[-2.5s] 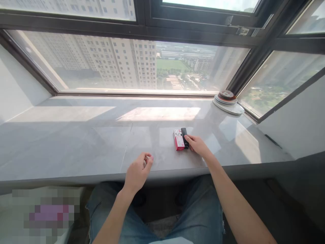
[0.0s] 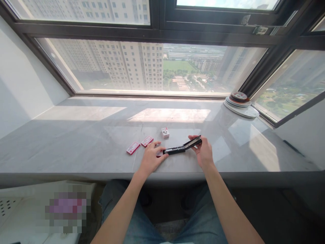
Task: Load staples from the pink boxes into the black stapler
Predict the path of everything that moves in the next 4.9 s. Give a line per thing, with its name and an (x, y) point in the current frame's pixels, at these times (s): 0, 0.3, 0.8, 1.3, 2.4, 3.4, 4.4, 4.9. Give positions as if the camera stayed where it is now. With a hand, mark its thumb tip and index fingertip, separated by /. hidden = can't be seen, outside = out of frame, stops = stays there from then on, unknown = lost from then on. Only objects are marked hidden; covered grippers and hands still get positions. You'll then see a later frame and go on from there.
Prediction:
pink staple box: (159, 155) (156, 157) (170, 163) (177, 160) (171, 157) (176, 157) stops
left hand: (167, 154)/(167, 150) (160, 159)/(158, 152) (173, 166)/(172, 159) (173, 164)/(172, 157) (173, 160)/(170, 155) (168, 158)/(163, 162) (171, 150)/(170, 146) (168, 148)/(168, 145)
right hand: (202, 137)/(195, 137) (207, 144)/(204, 146) (181, 160)/(180, 165) (182, 157)/(186, 164) (172, 148)/(170, 149) (186, 156)/(189, 162) (185, 143)/(185, 140) (179, 147)/(180, 147)

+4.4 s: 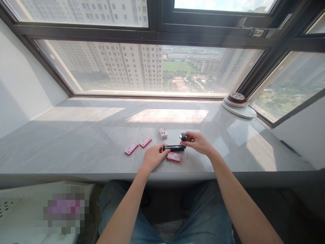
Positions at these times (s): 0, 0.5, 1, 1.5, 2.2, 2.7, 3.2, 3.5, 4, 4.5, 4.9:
black stapler: (177, 146) (174, 145) (187, 147) (188, 149) (187, 150) (170, 146) (133, 140) stops
pink staple box: (174, 157) (174, 157) (159, 157) (137, 154) hidden hidden hidden (125, 144) stops
pink staple box: (146, 142) (146, 142) (146, 142) (146, 142) (158, 134) (153, 138) (142, 136) (135, 135) (123, 134) stops
small white patterned box: (164, 134) (164, 134) (164, 134) (164, 134) (164, 134) (159, 138) (130, 135) stops
left hand: (169, 150)/(168, 147) (166, 148)/(166, 146) (162, 158)/(159, 155) (142, 155)/(140, 143) (164, 144)/(157, 131) (161, 147)/(160, 137) (130, 141)/(133, 133) (120, 139)/(118, 129) (166, 149)/(164, 138) (159, 146)/(153, 135) (155, 143)/(149, 134)
right hand: (182, 143)/(182, 140) (176, 147)/(178, 147) (186, 145)/(190, 147) (187, 146)/(190, 148) (185, 146)/(185, 149) (169, 145)/(167, 144) (133, 139)/(132, 138) (147, 137)/(149, 132) (183, 152)/(183, 141) unknown

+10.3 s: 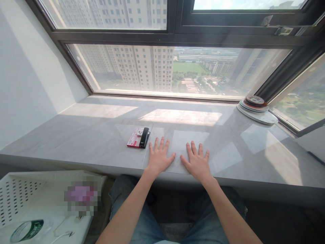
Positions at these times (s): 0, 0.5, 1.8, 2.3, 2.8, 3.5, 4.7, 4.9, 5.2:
black stapler: (145, 138) (145, 138) (169, 142) (188, 138) stops
pink staple box: (137, 142) (137, 142) (137, 142) (137, 142) (161, 150) (182, 152) (182, 154) stops

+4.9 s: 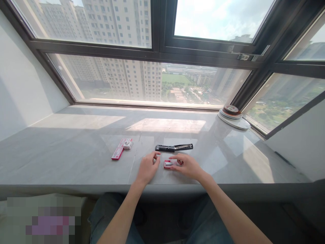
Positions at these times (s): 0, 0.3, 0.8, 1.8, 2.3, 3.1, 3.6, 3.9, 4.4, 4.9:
black stapler: (174, 148) (175, 149) (177, 152) (170, 154) (173, 153) (172, 156) stops
pink staple box: (117, 153) (117, 153) (117, 153) (117, 153) (117, 153) (117, 153) (116, 150) (121, 159) (164, 159) (168, 161)
left hand: (160, 156)/(161, 152) (163, 152)/(162, 148) (166, 159)/(164, 154) (166, 159)/(165, 155) (163, 158)/(166, 153) (166, 170)/(170, 157) (124, 148)/(121, 145) (123, 161)/(121, 153) (166, 166)/(164, 153) (129, 140)/(132, 135)
right hand: (171, 167)/(170, 161) (167, 163)/(166, 162) (167, 155)/(166, 154) unknown

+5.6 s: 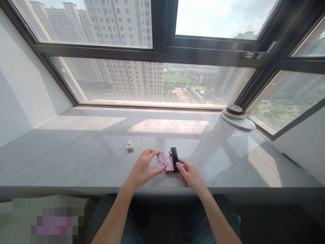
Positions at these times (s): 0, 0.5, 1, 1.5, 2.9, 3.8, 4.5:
black stapler: (175, 159) (175, 158) (175, 160) (186, 155) (220, 154) stops
pink staple box: (161, 161) (169, 163) (169, 163) (181, 160) (215, 157) stops
small white patterned box: (130, 145) (147, 148) (163, 150) (179, 149) (209, 148) stops
left hand: (163, 168)/(162, 154) (143, 144)/(143, 140) (162, 147)/(161, 150) (177, 147)/(176, 148) (148, 162)/(146, 151) unknown
right hand: (178, 163)/(177, 160) (176, 167)/(180, 159) (170, 175)/(172, 161) (183, 169)/(183, 162) (187, 168)/(187, 156) (186, 167)/(188, 155) (175, 163)/(179, 151)

